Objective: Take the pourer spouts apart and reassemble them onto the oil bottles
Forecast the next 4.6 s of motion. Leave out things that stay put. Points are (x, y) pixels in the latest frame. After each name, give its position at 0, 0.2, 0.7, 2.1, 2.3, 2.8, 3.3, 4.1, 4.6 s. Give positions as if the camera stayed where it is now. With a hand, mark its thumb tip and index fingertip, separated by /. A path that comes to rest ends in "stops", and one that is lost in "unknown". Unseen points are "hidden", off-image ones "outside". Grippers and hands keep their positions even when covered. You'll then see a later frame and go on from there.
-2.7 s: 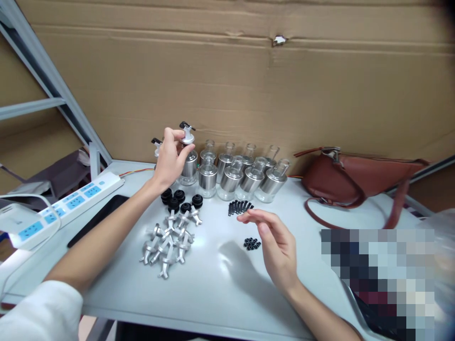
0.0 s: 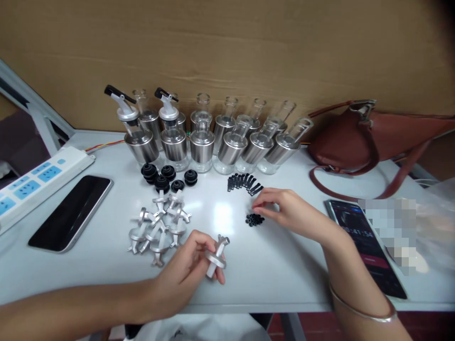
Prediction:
silver pourer spout body: (217, 258) (213, 251) (212, 241) (214, 250) (214, 250) (217, 258) (218, 264) (226, 233) (226, 230)
small black spout cap: hidden hidden (251, 200) (224, 235) (223, 236) (228, 242) (230, 249) hidden hidden
left hand: (211, 251)/(213, 256) (209, 249)/(220, 255) (217, 259)/(218, 241) (212, 272)/(225, 262) (211, 271)/(225, 263) (216, 281)/(226, 273) (218, 279)/(232, 282) (152, 169)/(158, 169) (145, 164)/(143, 164)
right hand: (252, 209)/(252, 215) (251, 205)/(250, 211) (255, 202)/(250, 203) (226, 236)/(221, 235) (224, 238)/(220, 238) (226, 240)/(205, 243) (231, 252)/(216, 255) (239, 226)/(233, 226) (239, 224)/(234, 224)

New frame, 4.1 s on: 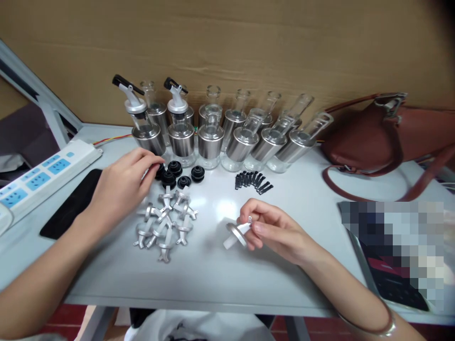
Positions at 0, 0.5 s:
left hand: (160, 164)/(166, 164) (152, 158)/(150, 158)

